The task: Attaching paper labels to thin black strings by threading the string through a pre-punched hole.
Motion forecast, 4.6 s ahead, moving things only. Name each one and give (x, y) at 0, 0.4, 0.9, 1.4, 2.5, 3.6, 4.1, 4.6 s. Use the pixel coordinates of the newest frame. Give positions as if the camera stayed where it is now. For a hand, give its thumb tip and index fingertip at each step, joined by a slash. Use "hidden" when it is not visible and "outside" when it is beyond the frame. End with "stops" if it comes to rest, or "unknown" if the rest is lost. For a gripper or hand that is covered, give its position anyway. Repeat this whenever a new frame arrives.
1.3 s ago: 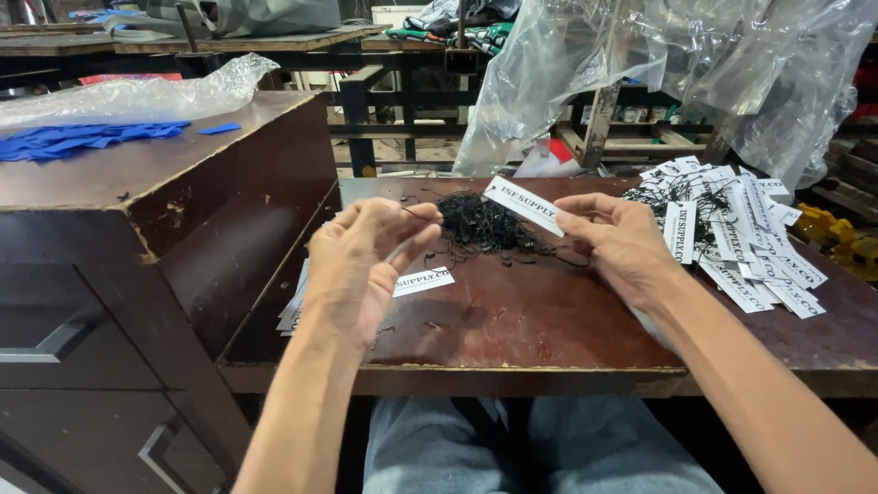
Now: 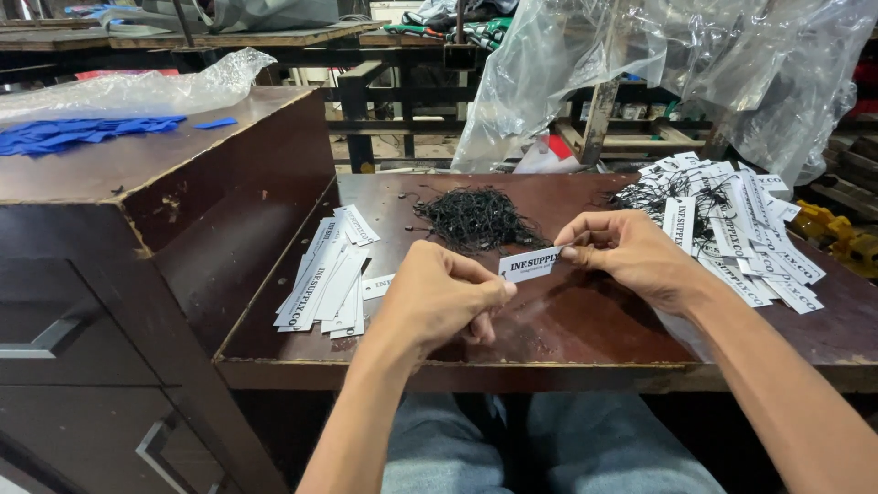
white printed paper label: (530, 263) (532, 251) (547, 258) (556, 228) (729, 166) (720, 171) stops
thin black string: (502, 279) (513, 286) (529, 294) (527, 246) hidden hidden hidden hidden
white printed paper label: (386, 285) (386, 285) (386, 285) (386, 285) (413, 278) (423, 275) (374, 283) (409, 274)
thin black string: hidden hidden hidden hidden hidden (480, 288) (524, 219) (556, 204)
left hand: (503, 302)/(514, 302) (513, 333)/(526, 329) (522, 335)/(534, 332) (518, 309)/(512, 324) (398, 291)/(397, 280) (449, 282)/(449, 273) (471, 276)/(476, 263) (438, 270)/(445, 261)
right hand: (556, 251)/(557, 249) (561, 247)/(559, 244) (571, 246)/(575, 246) (588, 236)/(581, 229) (742, 176)/(759, 175) (492, 284)/(507, 287) (524, 198)/(518, 224) (568, 199)/(556, 213)

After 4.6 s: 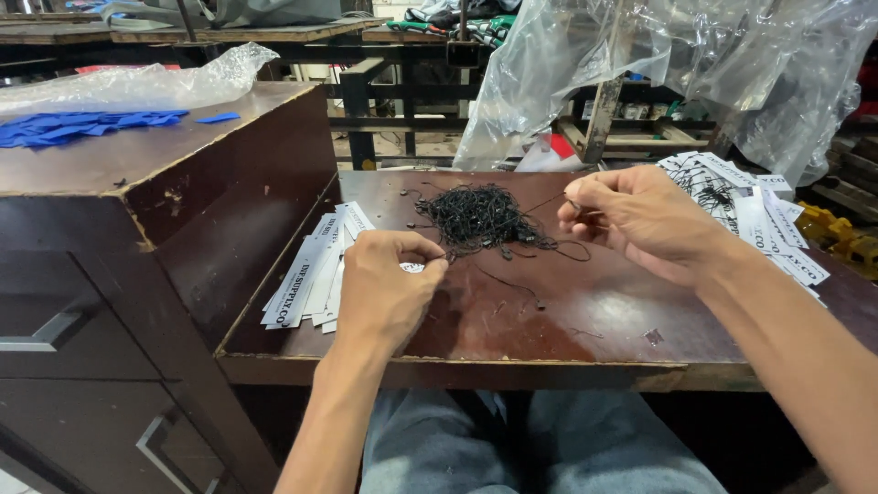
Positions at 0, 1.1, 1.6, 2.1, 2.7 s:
white printed paper label: (412, 269) (414, 267) (430, 263) (422, 280) (434, 300)
thin black string: (560, 200) (550, 217) (531, 235) (563, 197) (502, 250)
left hand: (441, 266)/(447, 257) (402, 279)/(401, 258) (426, 281)/(420, 278) (478, 362)/(430, 339) (427, 327)/(435, 326)
right hand: (572, 196)/(559, 209) (564, 208)/(550, 192) (537, 229)/(535, 220) (569, 155)/(564, 139) (504, 248)/(499, 233)

